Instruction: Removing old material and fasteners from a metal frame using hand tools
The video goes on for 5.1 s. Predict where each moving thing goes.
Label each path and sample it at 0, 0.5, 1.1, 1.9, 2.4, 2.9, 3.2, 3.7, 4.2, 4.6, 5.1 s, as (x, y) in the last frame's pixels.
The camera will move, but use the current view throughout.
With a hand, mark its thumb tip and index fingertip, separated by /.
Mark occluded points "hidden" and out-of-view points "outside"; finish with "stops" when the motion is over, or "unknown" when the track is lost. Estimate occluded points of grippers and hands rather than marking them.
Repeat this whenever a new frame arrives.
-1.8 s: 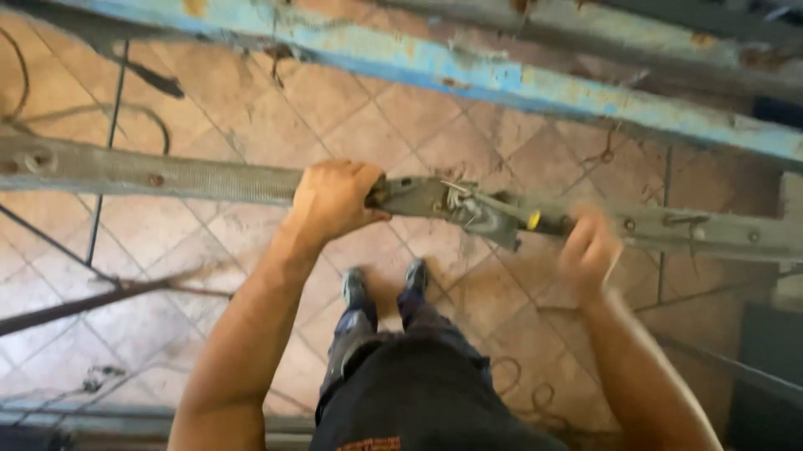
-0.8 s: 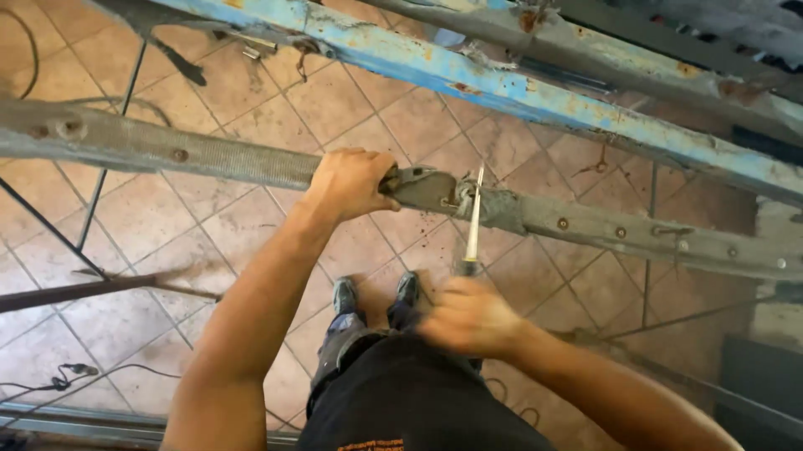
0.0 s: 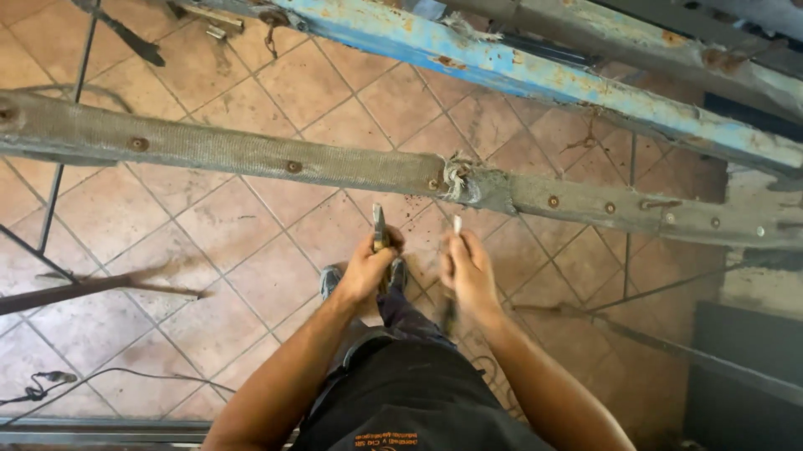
black and yellow screwdriver: (453, 278) (465, 288) (447, 276) (447, 276) (451, 287) (477, 275) (455, 251) (442, 250) (450, 247) (451, 246) (458, 229)
yellow-handled pliers: (380, 236) (433, 218) (432, 233) (429, 225) (430, 226) (427, 229) (430, 227) (426, 228) stops
left hand: (402, 256)/(404, 240) (438, 184)/(436, 180) (445, 212)/(444, 211) (436, 225)/(435, 209) (435, 220)/(439, 205) (435, 223)/(438, 218) (440, 218)/(444, 223) (442, 216)/(443, 221) (436, 214)/(440, 209) (433, 218)/(440, 210) (439, 216)/(437, 215)
right hand: (452, 239)/(441, 238) (452, 247)/(445, 250) (435, 244)/(437, 248) (438, 240)/(435, 244) (453, 250)/(443, 256) (466, 301)/(464, 278) (445, 269)/(437, 264) (429, 262)/(421, 253) (433, 270)/(432, 250) (435, 270)/(434, 250) (446, 254)/(442, 244)

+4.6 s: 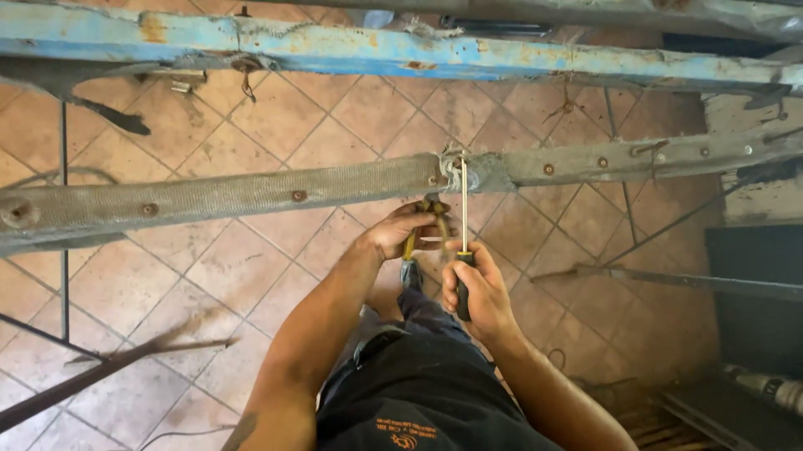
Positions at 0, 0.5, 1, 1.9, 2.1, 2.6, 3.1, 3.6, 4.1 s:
black and yellow screwdriver: (464, 238) (468, 220) (490, 185) (492, 191) (496, 173) (508, 162) (500, 169) (504, 164) (433, 129)
yellow-handled pliers: (429, 225) (428, 226) (422, 230) (436, 230) (434, 230) (438, 232) (423, 250) (447, 237) (445, 232)
left hand: (440, 215)/(444, 206) (444, 212)/(441, 212) (439, 217)/(438, 219) (434, 196)/(431, 196) (434, 198)/(435, 196) (436, 197)/(434, 199) (422, 206)/(422, 218) (424, 186)/(430, 201) (424, 186)/(436, 209)
right hand: (455, 264)/(450, 245) (462, 246)/(456, 238) (496, 224)/(500, 200) (506, 229)/(513, 197) (517, 195)/(517, 170) (521, 173)/(518, 151) (523, 188)/(515, 159) (527, 173)/(519, 153) (378, 58)/(378, 54)

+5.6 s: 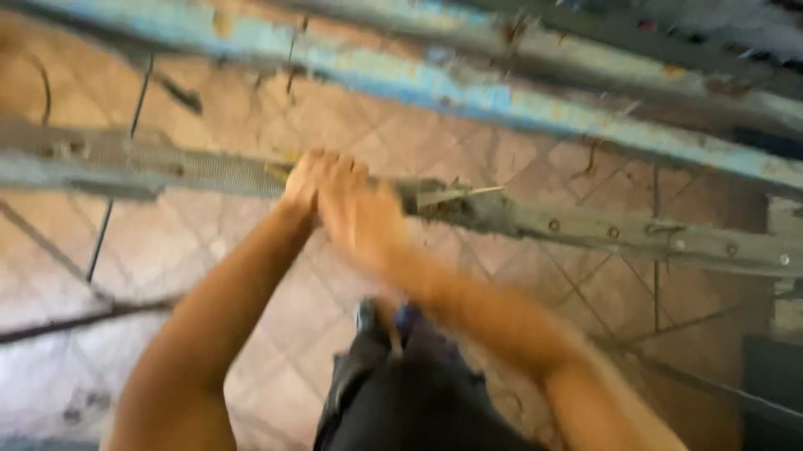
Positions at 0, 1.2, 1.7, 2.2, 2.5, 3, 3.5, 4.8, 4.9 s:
black and yellow screwdriver: (424, 199) hidden (479, 209) (471, 145) (468, 170) (463, 220) (496, 169) (503, 188) (491, 170)
yellow-handled pliers: (289, 175) (295, 154) (299, 159) (293, 154) (292, 153) (296, 158) (297, 154) (296, 166) (292, 158)
frayed gray fabric scrap: (487, 213) hidden (497, 195) (493, 194) (492, 192) (488, 188) (472, 181) (472, 228) (473, 215)
left hand: (363, 195)/(350, 178) (376, 194)/(353, 165) (375, 199)/(356, 166) (376, 196)/(355, 166) (384, 193)/(359, 160) (374, 202)/(356, 168) stops
right hand: (331, 197)/(343, 192) (341, 125)/(344, 123) (471, 251)/(482, 250) (458, 41)/(456, 48) (325, 131)/(348, 135) (424, 265)/(411, 257) (560, 123)/(552, 129) (542, 147)/(546, 132) (536, 110)/(533, 101)

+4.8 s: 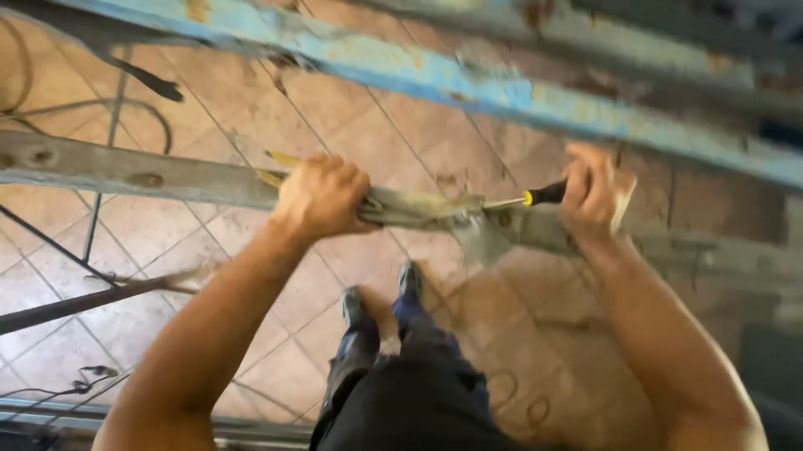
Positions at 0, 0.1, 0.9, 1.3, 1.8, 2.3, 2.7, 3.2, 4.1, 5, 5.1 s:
black and yellow screwdriver: (517, 200) (503, 177) (503, 314) (485, 339) (578, 209) (626, 185) (623, 211) hidden hidden (590, 233) (567, 227)
yellow-handled pliers: (286, 178) (280, 169) (280, 164) (317, 188) (318, 217) (433, 243) (426, 242) (424, 252) (422, 256) (424, 249) (425, 250)
rusty eye bolt: (469, 210) (464, 201) (460, 192) (460, 192) (464, 204) (456, 210) (459, 203) (453, 206) (457, 200) (452, 203) (448, 200)
frayed gray fabric scrap: (481, 238) (482, 222) (436, 177) (436, 177) (438, 187) (473, 227) (439, 175) (468, 237) (436, 226) (456, 234) (462, 230)
left hand: (369, 214)/(353, 180) (372, 214)/(352, 179) (384, 221)/(356, 178) (415, 217)/(399, 188) (417, 236)/(401, 200) (439, 205)/(440, 203) (443, 208)/(435, 207) (443, 213)/(437, 211) stops
right hand: (564, 158)/(569, 138) (559, 111)/(556, 99) (493, 264)/(473, 271) (474, 292)/(473, 295) (464, 202)/(488, 213) (459, 211)/(492, 203) (453, 209)/(504, 210) (456, 211)/(494, 218) (465, 215)/(486, 214) (466, 216)/(469, 209) (464, 217)/(464, 202)

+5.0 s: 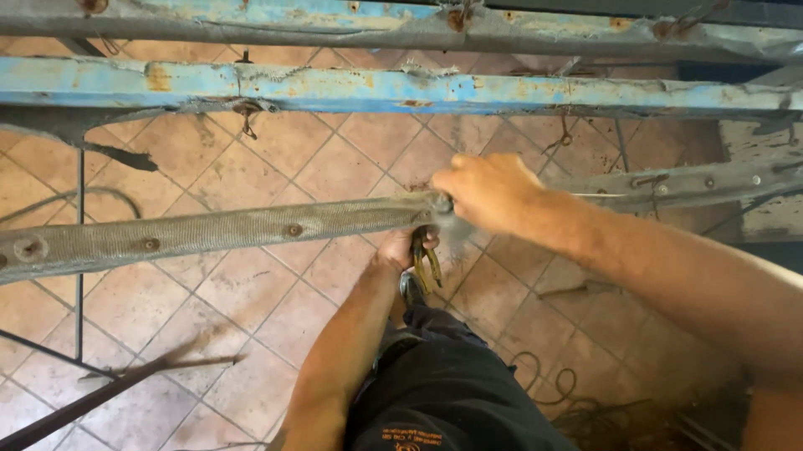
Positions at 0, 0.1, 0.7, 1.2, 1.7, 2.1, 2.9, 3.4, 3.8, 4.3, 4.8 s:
black and yellow screwdriver: (567, 194) (546, 194) hidden hidden hidden (480, 193) (538, 175) (512, 300) (575, 306) (553, 316) hidden
yellow-handled pliers: (424, 257) (425, 258) (425, 257) (425, 261) (425, 258) (415, 269) (426, 282) (450, 251) (471, 289) (486, 328) (470, 353)
rusty eye bolt: (442, 200) (437, 198) (440, 197) (444, 202) (447, 195) (455, 195) (498, 177) (478, 228) (489, 257) (484, 275) (467, 291)
frayed gray fabric scrap: (452, 229) (456, 223) (466, 225) (418, 190) (437, 216) (449, 201) (485, 189) (475, 224) (489, 267) (484, 299) (481, 332)
left hand: (430, 221)/(431, 215) (430, 222)/(431, 216) (430, 221)/(433, 213) (429, 221)/(433, 215) (426, 217)/(430, 214) (426, 225)/(428, 225) (431, 231)/(423, 243) (500, 250)/(484, 240) (500, 282)/(488, 286) (509, 321)/(508, 327) (493, 343)/(488, 349)
right hand: (456, 209)/(457, 202) (455, 210)/(451, 197) (443, 202)/(470, 197) (458, 212)/(474, 209) (454, 208)/(472, 207) (467, 196)/(473, 194) (514, 167)/(525, 182) (514, 234)/(502, 243) (540, 261)/(543, 279) (514, 311)/(492, 273) (531, 313)/(527, 306)

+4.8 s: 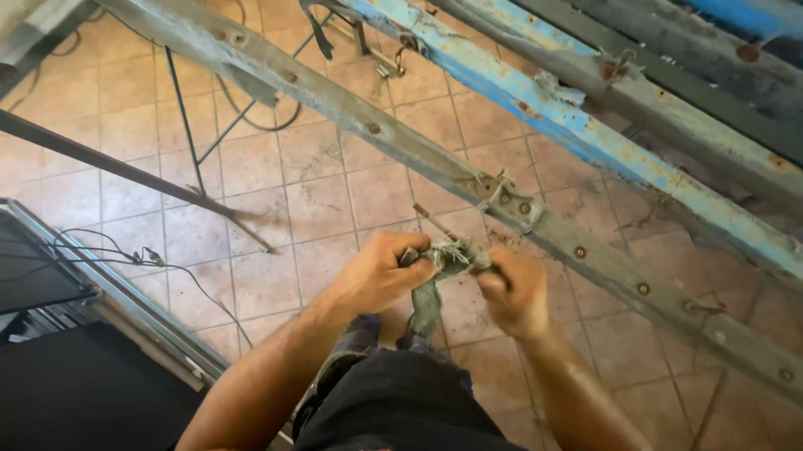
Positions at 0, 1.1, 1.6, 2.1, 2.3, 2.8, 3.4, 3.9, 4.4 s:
black and yellow screwdriver: hidden hidden hidden hidden (280, 304) (283, 311) (286, 319) (309, 330) (260, 322)
yellow-handled pliers: (408, 258) (231, 223) (211, 221) (240, 236) (231, 234) (226, 234) (211, 257) (197, 239) (192, 240)
rusty eye bolt: (444, 231) (266, 203) (250, 221) (253, 224) (275, 238) (256, 219) (291, 236) (301, 254) (263, 243)
frayed gray fabric scrap: (434, 281) (333, 240) (267, 179) stops
left hand: (429, 265)/(423, 268) (254, 201)/(274, 203) (236, 219)/(250, 223) (262, 246)/(263, 248) (258, 244)/(248, 251) (249, 241)/(240, 238) (229, 270)/(225, 263) (221, 252)/(221, 257) (217, 246)/(207, 247)
right hand: (477, 275)/(481, 277) (292, 242)/(307, 253) (284, 259)/(291, 244) (260, 256)/(283, 265) (293, 251)/(295, 258) (258, 252)/(269, 233) (295, 239)/(291, 244) (290, 288)/(291, 279) (237, 261)/(258, 283)

